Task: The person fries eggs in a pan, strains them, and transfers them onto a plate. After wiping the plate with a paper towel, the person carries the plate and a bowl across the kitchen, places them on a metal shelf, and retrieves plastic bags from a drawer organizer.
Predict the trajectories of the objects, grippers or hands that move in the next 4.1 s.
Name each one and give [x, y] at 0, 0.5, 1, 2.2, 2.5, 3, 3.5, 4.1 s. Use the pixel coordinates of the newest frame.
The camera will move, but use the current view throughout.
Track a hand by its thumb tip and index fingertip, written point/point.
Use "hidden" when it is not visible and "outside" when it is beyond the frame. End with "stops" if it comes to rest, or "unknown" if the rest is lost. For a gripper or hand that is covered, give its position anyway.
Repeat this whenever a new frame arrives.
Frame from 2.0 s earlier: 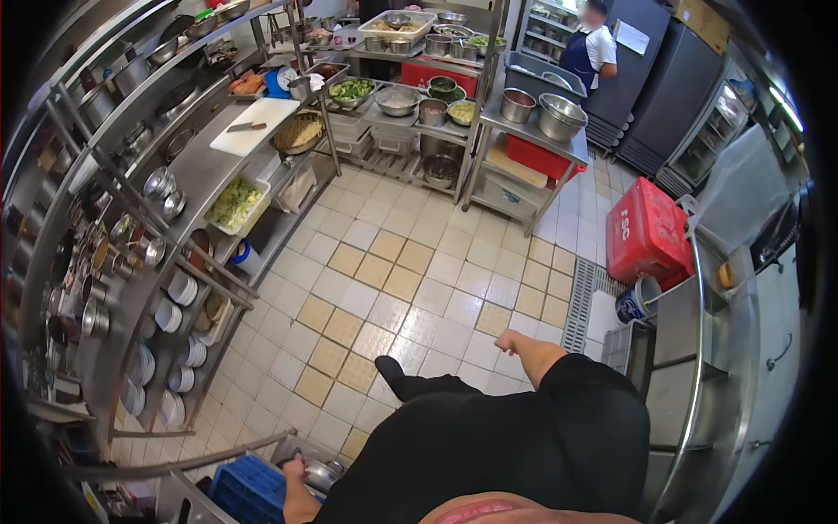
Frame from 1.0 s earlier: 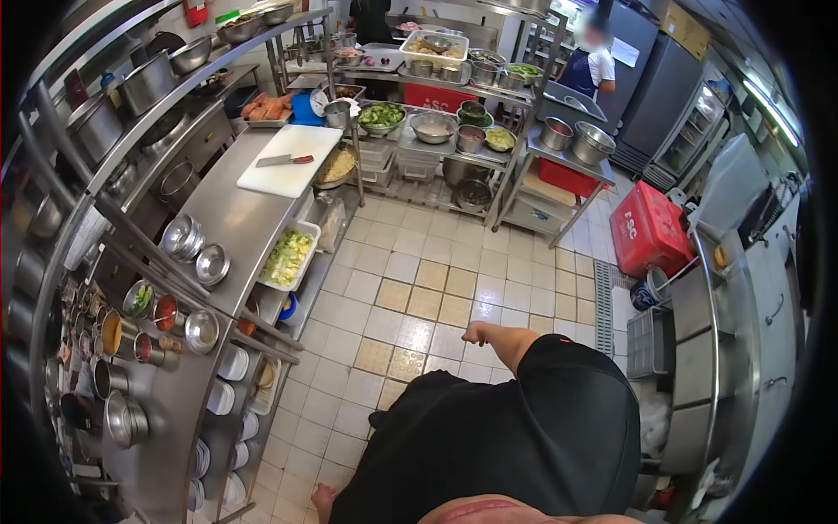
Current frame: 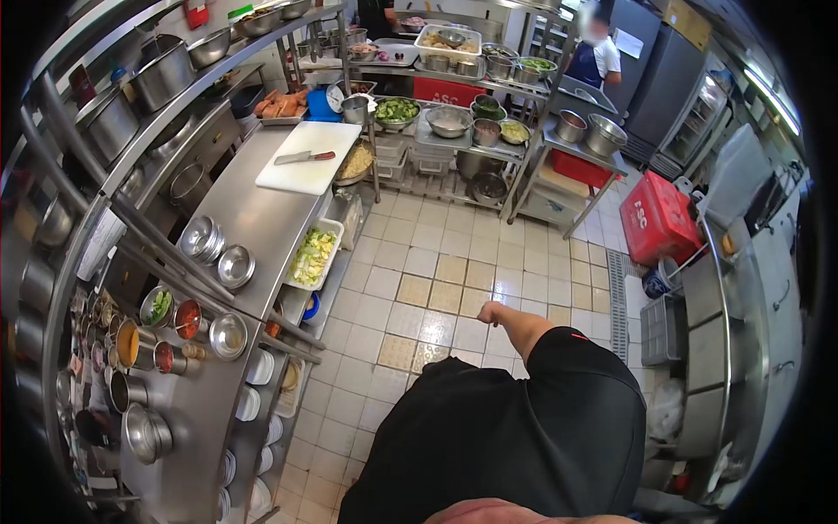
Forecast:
left hand: [347, 469]/[355, 475] [339, 472]/[345, 478] [322, 475]/[329, 480] outside outside outside unknown
right hand: [483, 319]/[482, 320] [478, 334]/[479, 337] [414, 342]/[424, 339] unknown

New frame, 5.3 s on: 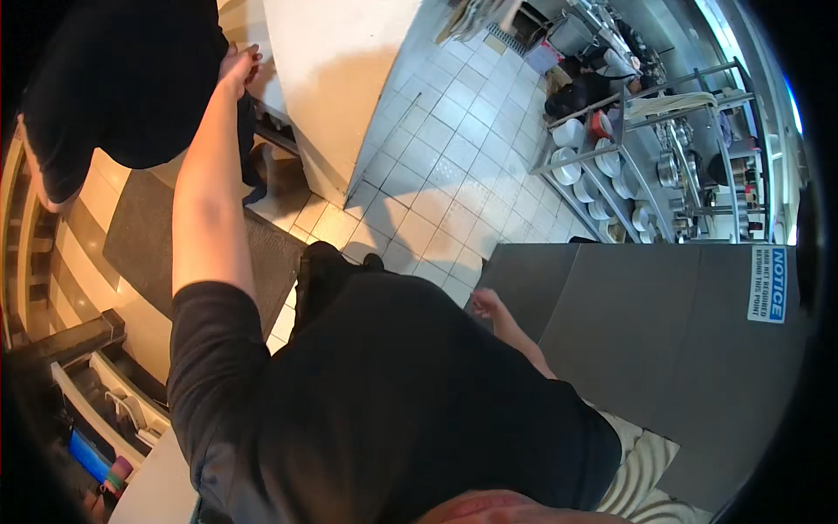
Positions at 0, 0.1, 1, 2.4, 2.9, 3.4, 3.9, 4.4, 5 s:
left hand: [256, 47]/[243, 41] [251, 42]/[244, 40] outside outside outside outside outside outside outside
right hand: [470, 294]/[472, 300] [466, 269]/[471, 267] outside [301, 40]/[305, 28] [312, 48]/[315, 34] [329, 81]/[314, 81] outside outside outside

